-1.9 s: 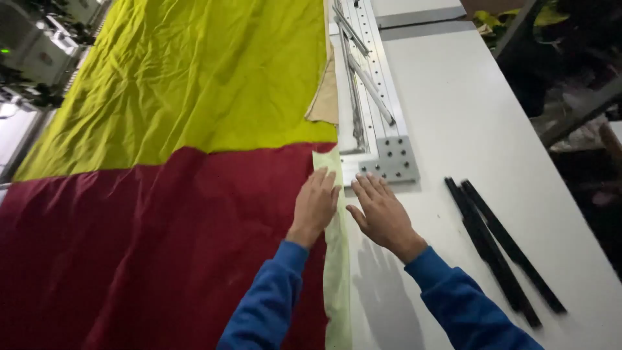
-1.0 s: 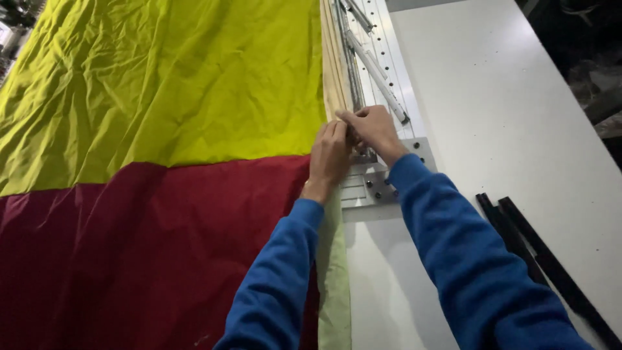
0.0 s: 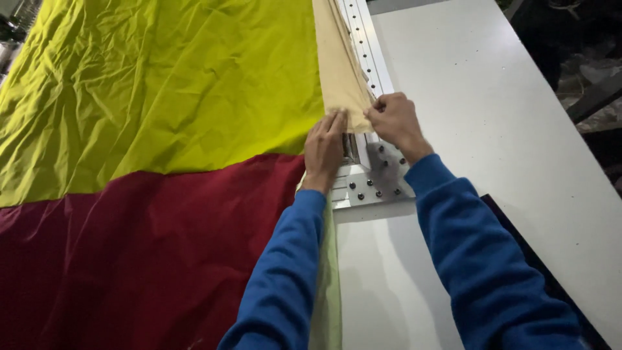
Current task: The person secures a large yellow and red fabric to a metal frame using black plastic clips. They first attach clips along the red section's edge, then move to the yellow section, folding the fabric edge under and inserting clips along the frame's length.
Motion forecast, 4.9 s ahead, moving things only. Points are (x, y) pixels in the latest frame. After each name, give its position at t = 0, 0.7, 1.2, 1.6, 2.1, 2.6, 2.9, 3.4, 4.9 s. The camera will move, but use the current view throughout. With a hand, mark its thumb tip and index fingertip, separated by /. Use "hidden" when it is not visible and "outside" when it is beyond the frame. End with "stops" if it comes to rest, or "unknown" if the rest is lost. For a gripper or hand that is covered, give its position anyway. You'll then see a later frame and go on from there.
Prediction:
yellow and red fabric with beige edging: (170, 167) (173, 169) (166, 168) (175, 151) (170, 154) (167, 152) (176, 152) (179, 155) (168, 164)
silver clip strip: (365, 88) (365, 88) (365, 88) (365, 88) (365, 88) hidden hidden hidden (366, 102)
left hand: (340, 130)/(346, 113) (351, 151)/(355, 148) (356, 154)/(355, 146) (352, 154)/(356, 150) (355, 147)/(358, 139) (356, 152)/(346, 133) (347, 139)/(341, 125) (346, 145)/(350, 139) (363, 164)/(351, 140)
right hand: (369, 110)/(369, 113) (378, 132)/(380, 135) (369, 140)/(373, 142) (368, 140)/(371, 140) (366, 135)/(368, 133) (376, 130)/(375, 128) (383, 124)/(381, 120) (383, 131)/(382, 125) (367, 116)/(377, 99)

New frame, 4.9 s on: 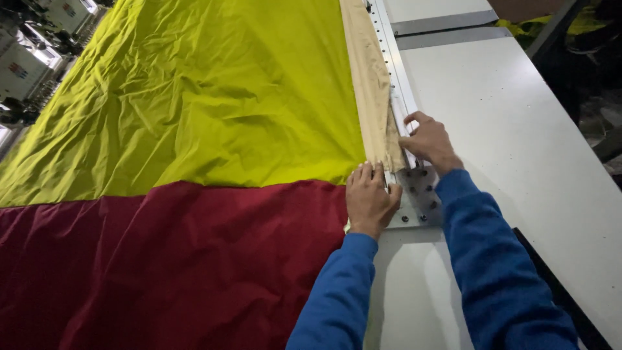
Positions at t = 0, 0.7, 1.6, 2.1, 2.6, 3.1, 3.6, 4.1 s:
silver clip strip: (402, 128) (369, 122) (368, 124) (367, 123) (365, 115) (365, 122) (365, 125) (365, 128)
left hand: (392, 188)/(381, 164) (395, 187)/(383, 174) (388, 186)/(384, 184) (377, 186)/(371, 168) (385, 186)/(378, 174) (375, 185)/(375, 170) stops
right hand: (395, 142)/(405, 127) (368, 136)/(369, 125) (362, 136)/(364, 126) (360, 137)/(362, 129) (341, 128)/(357, 110) (334, 136)/(345, 112) (331, 134)/(342, 116) (321, 127)/(326, 96)

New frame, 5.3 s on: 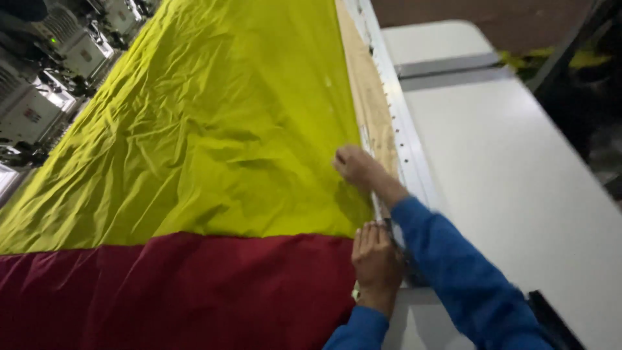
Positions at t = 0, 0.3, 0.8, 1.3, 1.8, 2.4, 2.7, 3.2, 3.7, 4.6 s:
long black plastic clip: (571, 336) (571, 336) (571, 336) (571, 336) (571, 336) (494, 349) outside outside (287, 307) (321, 228)
long black plastic clip: hidden hidden (535, 345) (535, 345) (535, 345) (482, 346) outside outside outside outside
left hand: (390, 242)/(381, 222) (395, 237)/(383, 222) (395, 248)/(386, 233) (397, 345)/(389, 308) outside outside outside outside (216, 340)/(209, 325) (267, 239)/(271, 221)
right hand: (335, 159)/(343, 163) (340, 193)/(348, 165) (345, 200)/(358, 174) (408, 335)/(424, 293) outside outside outside outside (258, 348)/(250, 321) (293, 239)/(291, 229)

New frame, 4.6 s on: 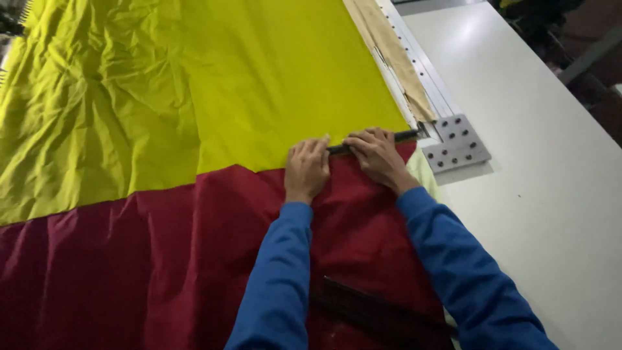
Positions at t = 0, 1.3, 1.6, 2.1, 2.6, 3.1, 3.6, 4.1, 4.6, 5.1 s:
yellow and red fabric with beige edging: (214, 165) (214, 165) (214, 165) (214, 165) (214, 165) (214, 165) (214, 165) (202, 173) (188, 178) (191, 180)
long black plastic clip: (364, 142) (363, 151) (358, 148) stops
long black plastic clip: (364, 319) hidden hidden hidden hidden hidden (349, 307) (344, 312) (334, 312) (318, 299)
left hand: (328, 153)/(329, 136) (324, 159)/(333, 154) (308, 172)/(302, 153) (306, 172)/(302, 153) (308, 177)/(303, 160) (297, 177)/(288, 158) (218, 241)/(204, 214) (216, 242)/(204, 215) stops
right hand: (351, 150)/(344, 143) (337, 126)/(349, 132) (337, 129)/(348, 129) (298, 115)/(304, 126) (296, 126)/(313, 100) (297, 156)/(300, 135) (330, 281)/(333, 264) (311, 289)/(312, 274) (298, 289)/(302, 273) (267, 287)/(271, 268)

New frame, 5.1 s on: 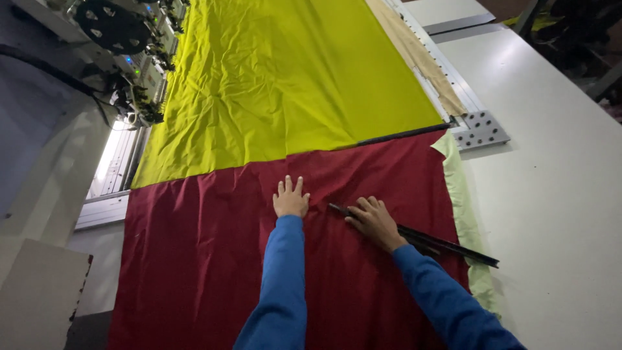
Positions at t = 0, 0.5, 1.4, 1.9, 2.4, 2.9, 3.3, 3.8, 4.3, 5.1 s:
long black plastic clip: (383, 229) (335, 180) (319, 145) (321, 146) (324, 119) (317, 148) stops
left hand: (308, 193)/(301, 179) (281, 165)/(282, 158) (279, 155)/(265, 141) (280, 159)/(282, 153) (282, 160)/(279, 148) (282, 158)/(279, 142) (284, 163)/(290, 154) (289, 157)/(287, 159) (294, 133)/(286, 121) (295, 137)/(288, 125)
right hand: (346, 220)/(348, 209) (308, 173)/(308, 163) (296, 147)/(294, 143) (309, 150)/(314, 150) (325, 130)/(330, 114) (324, 150)/(313, 144) (308, 139)/(316, 148) (290, 142)/(297, 130) (299, 145)/(300, 132) (332, 83)/(324, 108)

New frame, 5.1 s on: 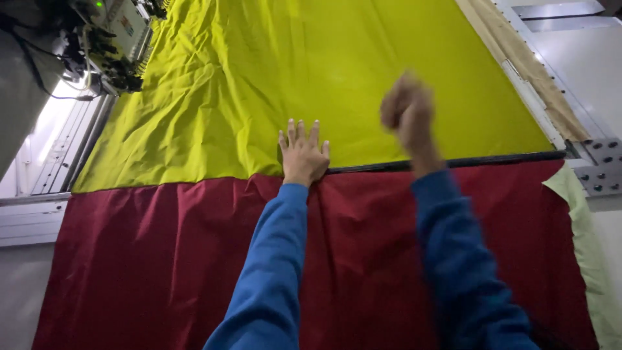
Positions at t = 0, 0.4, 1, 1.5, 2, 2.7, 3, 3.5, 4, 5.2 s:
yellow and red fabric with beige edging: (316, 165) (316, 165) (316, 165) (316, 165) (316, 165) (316, 165) (316, 165) (316, 165) (316, 165) (295, 170)
long black plastic clip: outside outside outside outside outside outside outside outside (256, 251) (140, 190)
left hand: (327, 144)/(317, 125) (325, 147)/(317, 131) (329, 176)/(322, 160) (306, 240)/(294, 205) (306, 240)/(295, 204) (300, 242)/(287, 207) (301, 243)/(288, 207) (301, 244)/(289, 210) (261, 227)/(247, 200) (134, 182)/(127, 182)
right hand: (412, 72)/(388, 110) (346, 137)/(355, 149) (340, 167)/(350, 154) (461, 293)/(467, 268) (488, 301)/(478, 269) (475, 313)/(486, 279) (478, 316)/(495, 293) (381, 263)/(388, 245) (271, 204)/(267, 189) (188, 179)/(175, 177)

